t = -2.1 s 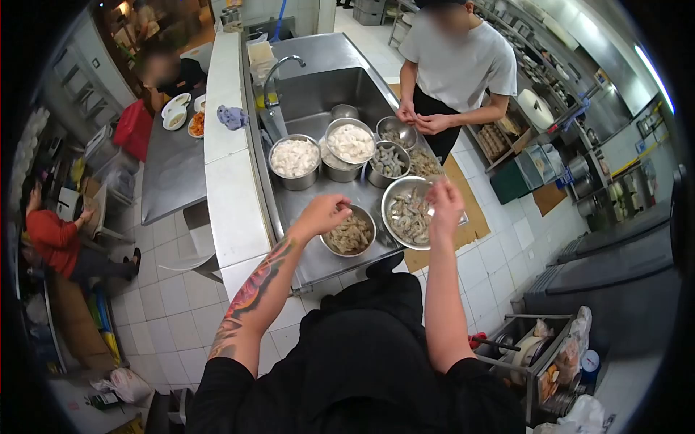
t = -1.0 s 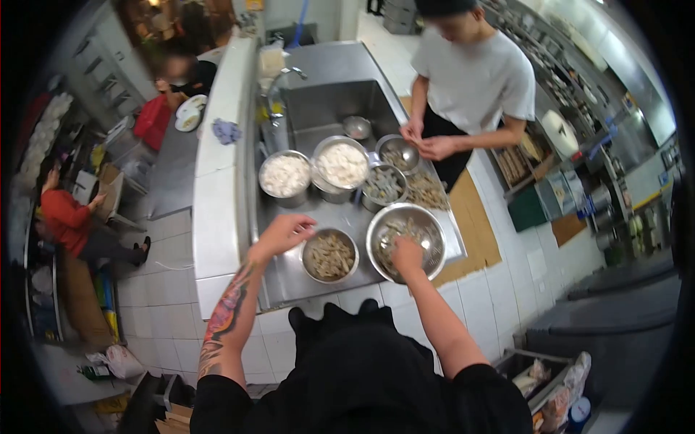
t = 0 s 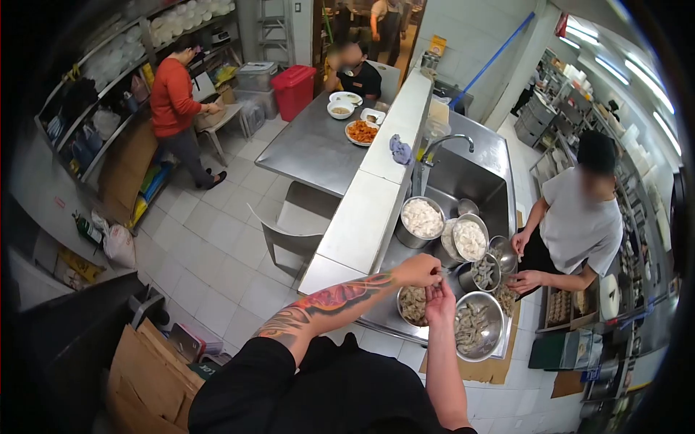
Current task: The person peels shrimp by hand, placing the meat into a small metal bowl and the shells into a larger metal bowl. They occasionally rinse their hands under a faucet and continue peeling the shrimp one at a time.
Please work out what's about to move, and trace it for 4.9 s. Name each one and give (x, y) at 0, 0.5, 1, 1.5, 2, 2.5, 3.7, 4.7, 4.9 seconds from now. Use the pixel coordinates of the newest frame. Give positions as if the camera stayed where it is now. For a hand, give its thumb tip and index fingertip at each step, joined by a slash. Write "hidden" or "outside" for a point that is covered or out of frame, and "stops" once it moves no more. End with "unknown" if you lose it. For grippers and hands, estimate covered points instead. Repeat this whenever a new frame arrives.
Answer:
left hand: (438, 277)/(435, 271) (429, 286)/(434, 283) (434, 288)/(442, 284) (439, 284)/(443, 280) (433, 274)/(438, 272) (434, 279)/(434, 276) (443, 281)/(443, 276) stops
right hand: (445, 278)/(439, 275) (452, 286)/(449, 282) (435, 290)/(431, 287) (439, 289)/(434, 289) (440, 293)/(439, 292) (435, 283)/(437, 277) (447, 284)/(444, 282) (443, 293)/(441, 290) (448, 285)/(441, 285)

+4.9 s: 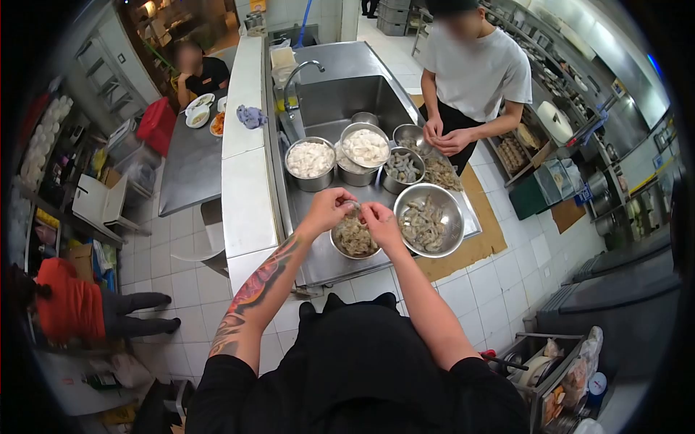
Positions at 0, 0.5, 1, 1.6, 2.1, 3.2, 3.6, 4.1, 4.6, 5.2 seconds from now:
raw grey shrimp: hidden hidden hidden hidden hidden (403, 211) (362, 217) (357, 218) (361, 214) (351, 208)
left hand: (351, 204)/(353, 198) (354, 205)/(355, 199) (352, 208)/(356, 204) (355, 215)/(356, 193) (357, 221)/(358, 205) (365, 222)/(367, 211) (357, 217)/(360, 205) (350, 216)/(354, 205) (353, 215)/(356, 209) (350, 206)/(352, 199)
right hand: (365, 203)/(360, 207) (365, 208)/(362, 213) (363, 210)/(360, 205) (426, 162)/(427, 160) (419, 207)/(421, 208) (401, 211)/(400, 214) (360, 211)/(354, 210) (364, 209)/(354, 208) (359, 211)/(356, 206) (353, 208)/(351, 211)

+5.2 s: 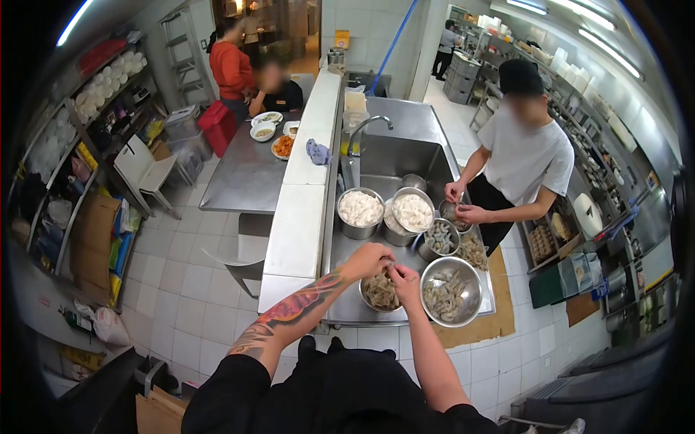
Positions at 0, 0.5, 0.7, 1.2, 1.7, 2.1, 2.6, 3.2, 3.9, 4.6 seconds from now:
right hand: (389, 264)/(387, 266) (389, 265)/(388, 264) (391, 272)/(393, 270) (389, 269)/(388, 262) (394, 265)/(388, 263) (388, 268)/(390, 260) (399, 268)/(393, 263) (405, 260)/(399, 255) (396, 264)/(395, 260) (405, 261)/(405, 259)

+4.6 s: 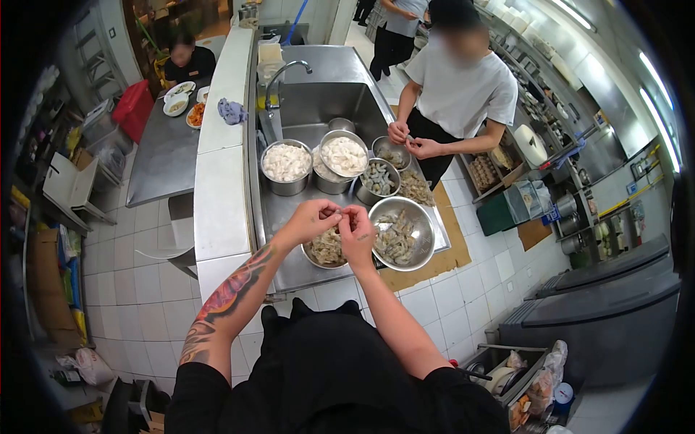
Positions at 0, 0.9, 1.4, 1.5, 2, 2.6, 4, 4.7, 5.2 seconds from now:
raw grey shrimp: (340, 214) (328, 213) (336, 218) (337, 220) (333, 221) (515, 195) hidden hidden hidden
raw grey shrimp: hidden hidden hidden hidden hidden hidden hidden (400, 227) (344, 223)
left hand: (337, 215)/(340, 208) (327, 214)/(329, 207) (329, 216)/(331, 209) (326, 211)/(328, 205) (325, 213)/(328, 208) (331, 236)/(331, 221) (324, 234)/(323, 223) (325, 240)/(325, 227) (337, 219)/(338, 219)
right hand: (344, 212)/(344, 209) (335, 216)/(331, 224) (343, 222)/(342, 227) (346, 222)/(345, 227) (337, 223)/(335, 215) (510, 196)/(508, 191) (395, 232)/(392, 227) (402, 227)/(404, 223) (353, 227)/(355, 223)

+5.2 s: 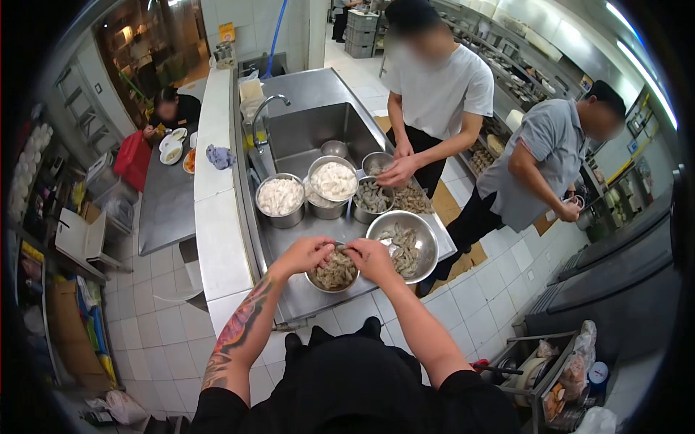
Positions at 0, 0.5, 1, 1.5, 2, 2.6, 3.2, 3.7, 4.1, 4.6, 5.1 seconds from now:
raw grey shrimp: (339, 247) (327, 250) (323, 246) (323, 242) (324, 245) (321, 245) (327, 244) (325, 238) (326, 240) (328, 246) (331, 246)
left hand: (332, 245)/(334, 244) (324, 240)/(326, 244) (321, 248)/(324, 239) (320, 241)/(324, 233) (318, 242)/(321, 234) (317, 243)/(318, 237) (321, 239)/(321, 234) (319, 231)/(320, 227) (322, 239)/(321, 234) (324, 242)/(327, 237) (324, 243)/(327, 238)
right hand: (349, 250)/(350, 245) (330, 252)/(328, 246) (328, 247)/(329, 240) (326, 246)/(323, 248) (325, 244)/(327, 247) (321, 249)/(320, 242) (328, 241)/(322, 238) (330, 236)/(322, 231) (323, 242)/(324, 233) (331, 244)/(327, 240) (335, 241)/(330, 238)

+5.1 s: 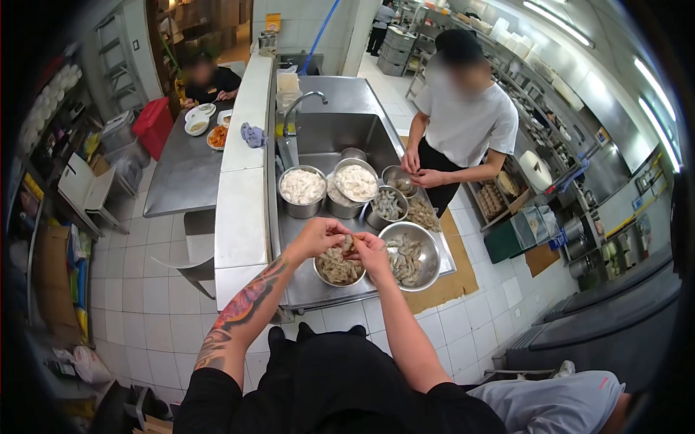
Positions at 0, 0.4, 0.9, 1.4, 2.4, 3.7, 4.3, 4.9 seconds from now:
raw grey shrimp: (349, 240) (350, 241) (351, 236) (344, 249) (350, 247) (335, 252) hidden hidden
left hand: (343, 236)/(347, 231) (346, 239)/(346, 234) (348, 236)/(346, 234) (337, 236)/(335, 231) (341, 235)/(340, 231) (324, 241)/(324, 233) (304, 190)/(306, 180) (297, 201)/(300, 184)
right hand: (353, 236)/(348, 233) (350, 241)/(349, 235) (354, 233)/(353, 230) (351, 250)/(350, 242) (351, 249)/(351, 252) (339, 258)/(338, 258) (315, 141)/(309, 148) (305, 112)/(301, 123)

